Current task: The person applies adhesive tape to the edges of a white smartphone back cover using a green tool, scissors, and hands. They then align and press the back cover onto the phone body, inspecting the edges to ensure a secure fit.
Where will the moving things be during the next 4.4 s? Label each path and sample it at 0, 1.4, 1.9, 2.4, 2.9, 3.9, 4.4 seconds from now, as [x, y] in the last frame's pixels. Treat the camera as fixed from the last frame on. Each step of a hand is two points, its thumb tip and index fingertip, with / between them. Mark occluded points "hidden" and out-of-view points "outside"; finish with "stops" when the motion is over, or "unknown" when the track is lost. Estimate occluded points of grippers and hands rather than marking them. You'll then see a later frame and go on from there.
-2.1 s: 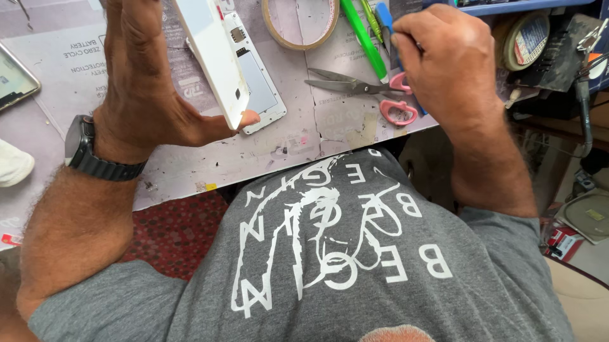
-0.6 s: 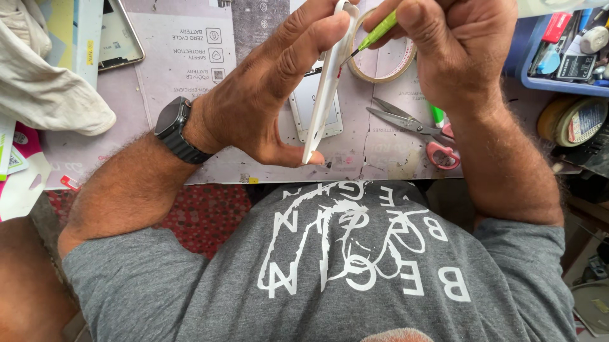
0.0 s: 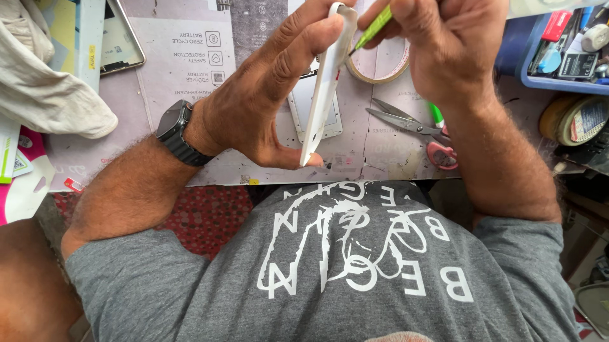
yellow-green precision screwdriver: [374, 28] [376, 31] [383, 29] [374, 32] [373, 29] [393, 24] [413, 37]
left hand: [318, 164]/[327, 36] [317, 163]/[325, 41] [313, 164]/[323, 40] [315, 166]/[322, 40] [318, 168]/[327, 41] [321, 168]/[316, 33] [328, 156]/[315, 31]
right hand: [410, 7]/[387, 13] [411, 11]/[389, 13] [422, 2]/[398, 9] [408, 6]/[388, 11] [410, 1]/[387, 7] [362, 51]/[347, 40] [403, 77]/[397, 46]

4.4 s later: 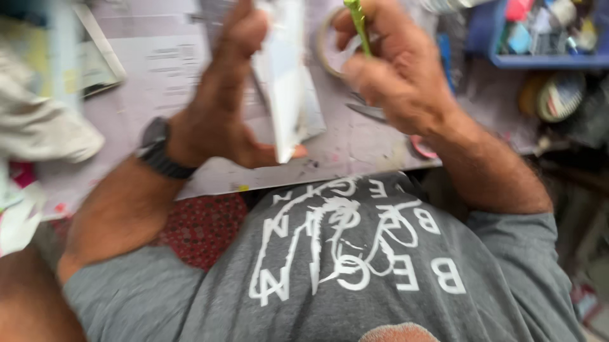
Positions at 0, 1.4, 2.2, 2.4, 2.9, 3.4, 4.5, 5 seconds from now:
white phone back cover: [284, 76] [261, 63] [228, 66] [237, 61] [242, 80] [238, 78] [262, 79] [279, 77]
yellow-green precision screwdriver: [360, 28] [401, 64] stops
pink-handled scissors: [385, 119] [406, 116] [304, 112] [305, 103] [295, 99] [294, 95] [415, 63] [428, 100]
left hand: [300, 153]/[259, 34] [286, 137]/[227, 15] [285, 153]/[161, 12] [289, 145]/[170, 1] [294, 159]/[188, 43] [298, 158]/[180, 46] [290, 160]/[228, 49] [283, 150]/[251, 49]
right hand: [359, 68]/[348, 38] [419, 131]/[428, 117] [316, 141]/[336, 110] [317, 138]/[331, 101] [306, 123]/[320, 98] [307, 124]/[320, 99] [405, 96]/[411, 86] [299, 37]/[300, 44]

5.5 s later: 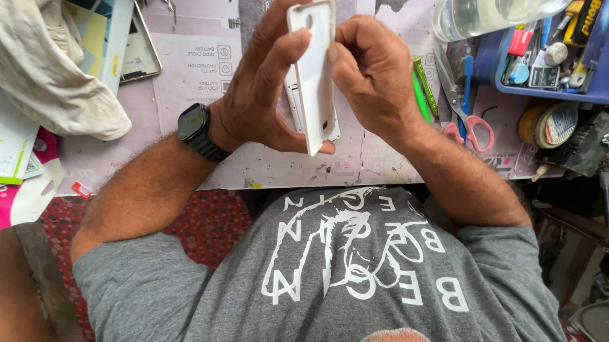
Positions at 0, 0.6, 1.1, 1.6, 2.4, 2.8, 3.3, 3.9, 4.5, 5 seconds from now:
white phone back cover: [315, 76] [312, 72] [310, 75] [315, 76] [318, 76] [318, 73] [321, 72] [320, 74] [316, 64] [321, 29]
left hand: [321, 148]/[302, 42] [316, 142]/[291, 34] [315, 149]/[293, 38] [311, 142]/[304, 43] [313, 145]/[313, 50] [319, 143]/[312, 42] [324, 134]/[313, 26] [319, 141]/[318, 34] [324, 121]/[295, 24] [315, 148]/[301, 17]
right hand: [336, 49]/[335, 53] [336, 48]/[329, 54] [339, 51]/[327, 57] [399, 55]/[392, 49] [361, 131]/[363, 121] [365, 132]/[369, 119] [447, 119]/[458, 112] [390, 96]/[384, 78] [338, 126]/[345, 111] [331, 94]/[344, 90]

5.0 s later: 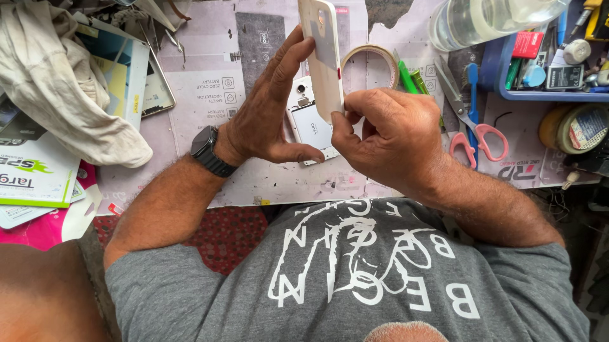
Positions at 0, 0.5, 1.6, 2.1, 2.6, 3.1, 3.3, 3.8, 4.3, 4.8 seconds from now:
white phone back cover: [324, 57] [324, 57] [300, 134] stops
pink-handled scissors: [462, 114] [462, 114] [462, 114] [462, 114] [462, 114] [462, 114] [462, 114] [476, 111] [476, 102] [394, 159]
roll of clear adhesive tape: [368, 72] [368, 72] [366, 80] [387, 78] [378, 82] [374, 87] [374, 90] [365, 57] [378, 48] [361, 20]
left hand: [325, 162]/[305, 48] [324, 164]/[305, 52] [343, 92]/[338, 86] [340, 84]/[342, 78] [339, 75]/[339, 87] [341, 69]/[340, 82] [333, 66]/[342, 73] [317, 36]/[335, 42] [313, 20]/[334, 26] [307, 10]/[325, 7]
right hand: [336, 113]/[347, 109] [355, 97]/[359, 100] [376, 119]/[395, 104] [392, 107]/[411, 85] [379, 110]/[396, 91] [382, 116]/[396, 90] [381, 114]/[396, 88] [473, 145]/[484, 143] [479, 132]/[493, 130] [392, 185]/[381, 149]

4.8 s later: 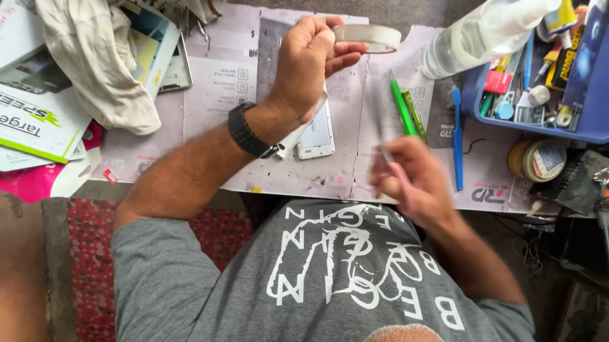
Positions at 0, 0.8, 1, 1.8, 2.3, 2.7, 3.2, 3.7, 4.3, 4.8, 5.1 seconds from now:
white phone back cover: [297, 128] [297, 128] [297, 128] [297, 128] [297, 128] [297, 128] [297, 128] [300, 128] [308, 143] [319, 144] [323, 135]
pink-handled scissors: [389, 160] [367, 105] [367, 104] [405, 76] [379, 92] stops
roll of clear adhesive tape: [369, 39] [387, 55] [385, 57] [353, 80] stops
left hand: [324, 29]/[340, 28] [352, 56]/[357, 59] [352, 60]/[359, 49] [338, 29]/[336, 35] [330, 81]/[342, 76] [341, 97]/[358, 91] [336, 80]/[359, 85] [302, 152]/[282, 94] [314, 156]/[308, 111] [319, 136]/[341, 105] [320, 133]/[334, 95]
right hand: [386, 184]/[379, 153] [372, 134]/[368, 124] [371, 132]/[368, 124] [400, 102]/[420, 99] [371, 108]/[379, 99] [349, 101]/[354, 95] [366, 107]/[367, 105] [338, 132]/[348, 108] [337, 113]/[339, 113] [349, 107]/[350, 102] [344, 84]/[347, 96]

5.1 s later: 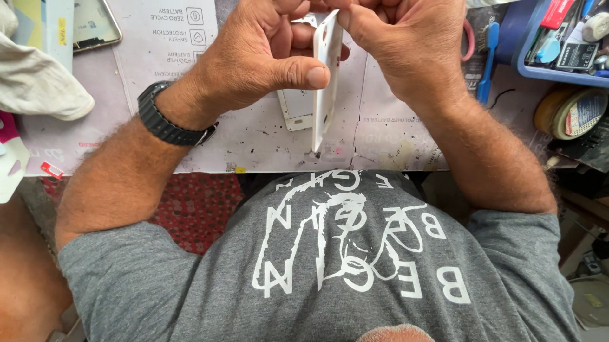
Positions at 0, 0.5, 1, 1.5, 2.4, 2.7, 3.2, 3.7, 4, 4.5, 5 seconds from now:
white phone back cover: [325, 82] [310, 56] [325, 64] [322, 61] [325, 74] [325, 76] [326, 73] stops
left hand: [320, 78]/[336, 14] [312, 49]/[330, 10] [317, 63]/[326, 1] [311, 61]/[325, 2] [318, 71]/[333, 4] [319, 71]/[336, 3] [318, 69]/[323, 24] [317, 64]/outside [315, 65]/outside [318, 69]/[330, 2] [322, 67]/[331, 3]
right hand: outside/[350, 16] [369, 46]/[391, 6] [351, 60]/[366, 41] [369, 63]/[367, 44] [348, 60]/[348, 67] [347, 63]/[349, 70] [346, 59]/[348, 66] [343, 56]/[349, 60] [344, 57]/[353, 20] [342, 54]/[351, 1] [340, 54]/[356, 13]

